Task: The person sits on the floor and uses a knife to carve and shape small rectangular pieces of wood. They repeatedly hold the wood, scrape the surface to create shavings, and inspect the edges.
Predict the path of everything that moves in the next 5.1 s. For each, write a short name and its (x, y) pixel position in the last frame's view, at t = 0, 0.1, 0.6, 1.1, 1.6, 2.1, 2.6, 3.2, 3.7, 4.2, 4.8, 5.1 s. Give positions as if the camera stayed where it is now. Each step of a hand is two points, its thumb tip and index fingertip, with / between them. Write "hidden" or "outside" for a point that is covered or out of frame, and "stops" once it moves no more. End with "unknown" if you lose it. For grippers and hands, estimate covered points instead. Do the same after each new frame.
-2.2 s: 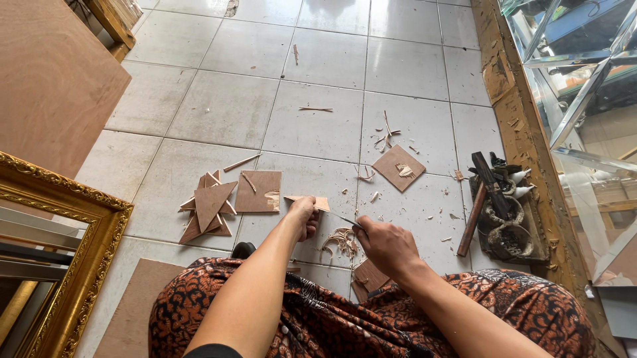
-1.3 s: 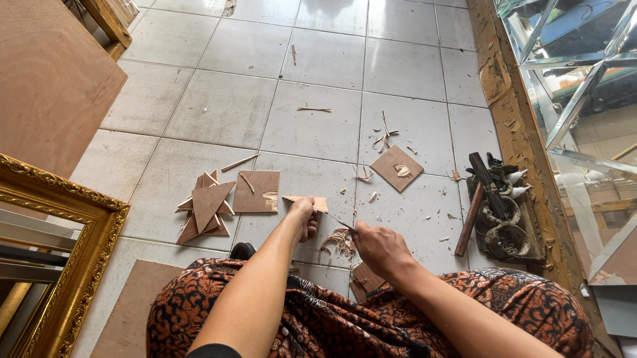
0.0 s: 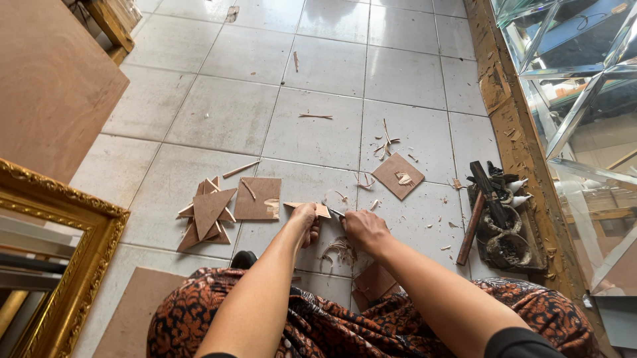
carving knife: (337, 214) (336, 213) (374, 208) (364, 197) (360, 227) (357, 229) (352, 219) (353, 228) (350, 225) (366, 220) (361, 228) (358, 222)
triangular plywood piece: (316, 209) (316, 210) (338, 212) (341, 207) (322, 206) (320, 205) (321, 208) (322, 207) (321, 206) (331, 210) stops
left hand: (315, 205)/(316, 216) (314, 206)/(316, 217) (338, 204)/(326, 219) (366, 202)/(355, 214) (319, 199)/(321, 216) (319, 199)/(319, 215) (321, 204)/(322, 217) (320, 202)/(320, 216) (320, 202)/(319, 215) (330, 203)/(328, 217) (333, 206)/(328, 218) (334, 207)/(329, 219)
right hand: (346, 220)/(351, 233) (343, 219)/(348, 231) (372, 221)/(369, 232) (357, 213)/(360, 221) (361, 228)/(371, 246) (359, 230)/(370, 246) (354, 225)/(367, 241) (356, 231)/(367, 248) (352, 224)/(362, 241) (369, 226)/(378, 241) (361, 227)/(374, 246) (359, 222)/(371, 240)

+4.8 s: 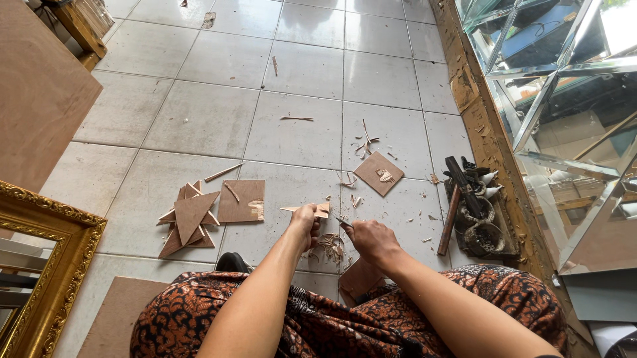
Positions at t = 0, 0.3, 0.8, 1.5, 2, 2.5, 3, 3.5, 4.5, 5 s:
carving knife: (344, 224) (342, 219) (339, 207) (363, 193) (341, 214) stops
triangular plywood piece: (316, 210) (316, 211) (318, 213) (331, 207) (317, 204) (321, 202) stops
left hand: (316, 204)/(312, 216) (318, 206)/(313, 217) (320, 206)/(315, 219) (346, 212)/(335, 213) (312, 211)/(318, 206) (313, 208)/(320, 206) stops
right hand: (344, 223)/(358, 241) (342, 219)/(355, 236) (343, 217)/(354, 227) (352, 202)/(351, 214) (348, 216)/(351, 233) (349, 220)/(354, 236) stops

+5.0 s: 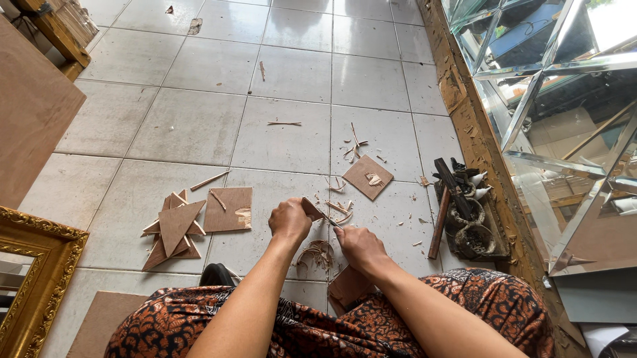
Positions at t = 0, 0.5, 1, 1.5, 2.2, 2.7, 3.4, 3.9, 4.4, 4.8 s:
carving knife: (331, 223) (333, 226) (343, 204) (335, 190) (228, 199) (300, 184) (314, 229) (361, 208) (352, 180) (340, 192)
triangular plywood piece: (312, 209) (311, 210) (301, 211) (291, 211) (191, 214) (167, 250) (174, 245) stops
plywood piece with chipped veneer: (228, 209) (228, 209) (228, 209) (228, 209) (227, 213) (281, 214) (234, 180) (298, 211) (307, 209) (310, 208)
left hand: (300, 216)/(310, 217) (301, 218)/(309, 217) (313, 215)/(300, 212) (273, 189)/(231, 202) (183, 221)/(183, 217) (229, 212)/(224, 208) (223, 201)/(218, 189) (282, 212)/(286, 203) (285, 228)/(292, 209) (291, 227)/(296, 217)
right hand: (339, 225)/(346, 243) (339, 229)/(345, 246) (336, 215)/(334, 228) (314, 200)/(323, 208) (227, 234)/(244, 183) (297, 204)/(301, 203) (302, 237)/(292, 233) (348, 207)/(341, 200) (348, 192)/(338, 203) (333, 198)/(330, 206)

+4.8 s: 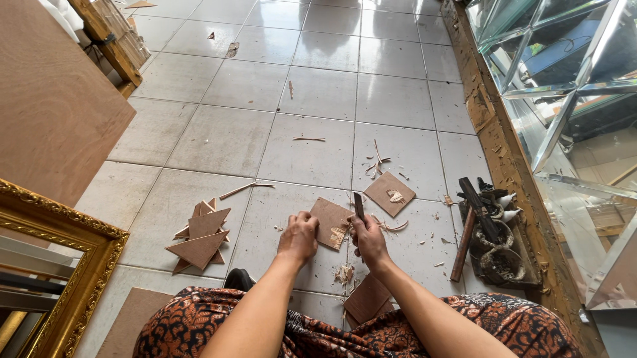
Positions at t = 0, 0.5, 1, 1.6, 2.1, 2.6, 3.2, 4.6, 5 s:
carving knife: (359, 208) (330, 204) (326, 206) (327, 207) (327, 206) (327, 206) (329, 211) (361, 241) (366, 233)
plywood piece with chipped veneer: (329, 223) (325, 223) (323, 220) (323, 219) (323, 219) (323, 218) (325, 220) (333, 229) (332, 198)
left hand: (310, 241)/(315, 230) (320, 244)/(320, 233) (322, 244)/(324, 229) (323, 244)/(325, 230) (321, 244)/(324, 229) (323, 243)/(325, 228) (325, 247)/(324, 231) (320, 262)/(325, 221) (310, 201)/(314, 191)
right hand: (353, 213)/(349, 221) (331, 220)/(337, 218) (327, 221)/(334, 219) (332, 221)/(339, 219) (332, 221)/(340, 217) (330, 218)/(338, 218) (328, 223)/(336, 228) (364, 256)/(357, 266) (366, 247)/(358, 254)

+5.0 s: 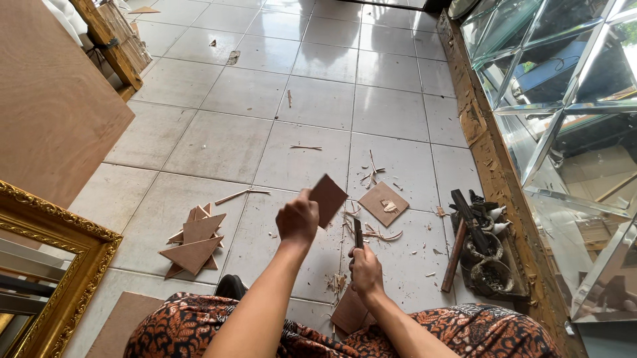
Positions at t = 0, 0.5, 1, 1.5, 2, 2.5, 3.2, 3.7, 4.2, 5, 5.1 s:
carving knife: (358, 235) (338, 232) (315, 213) (315, 213) (316, 218) (319, 227) (340, 268) (357, 234) hidden hidden hidden
plywood piece with chipped veneer: (326, 200) (321, 233) (310, 223) (310, 222) (311, 225) (316, 229) (321, 233) (324, 237) (334, 228) (322, 240) (317, 234)
left hand: (305, 202)/(309, 193) (302, 253)/(309, 236) (311, 248)/(312, 238) (309, 252)/(312, 237) (310, 250)/(309, 242) (312, 251)/(309, 249) (311, 247)/(308, 247) (307, 259)/(318, 231) (321, 213)/(322, 219) (323, 244)/(319, 235) (317, 233)/(306, 226)
right hand: (358, 248)/(350, 255) (339, 246)/(337, 251) (319, 228)/(324, 226) (319, 227)/(325, 226) (318, 230)/(323, 234) (321, 241)/(326, 246) (344, 275)/(349, 288) (359, 253)/(359, 260) (337, 225)/(340, 217) (351, 235)/(359, 227) (366, 228)/(376, 225)

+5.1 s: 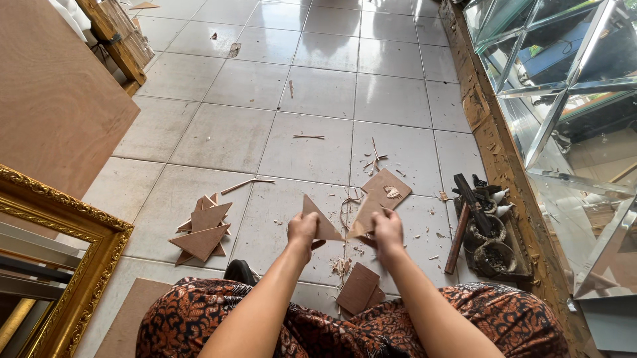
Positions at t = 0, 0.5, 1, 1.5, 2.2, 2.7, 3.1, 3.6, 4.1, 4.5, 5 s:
carving knife: hidden hidden (368, 218) (370, 227) (344, 221) (345, 215) (358, 214) (342, 247) (340, 246) (335, 242) (336, 236)
triangular plywood half: (365, 218) (411, 215) stops
left hand: (321, 219)/(310, 213) (326, 222)/(323, 213) (322, 210)/(328, 232) (318, 222)/(317, 235) (324, 225)/(325, 234) (324, 228)/(326, 236) (317, 224)/(318, 236) (315, 225)/(314, 233) stops
right hand: (370, 213)/(379, 210) (364, 209)/(366, 207) (334, 241)/(335, 233) (369, 246)/(376, 228) (332, 237)/(333, 234) (331, 227)/(336, 234) (351, 219)/(351, 240) (352, 251)/(353, 260) (348, 252)/(351, 260) (347, 244)/(348, 255) (350, 240)/(349, 248)

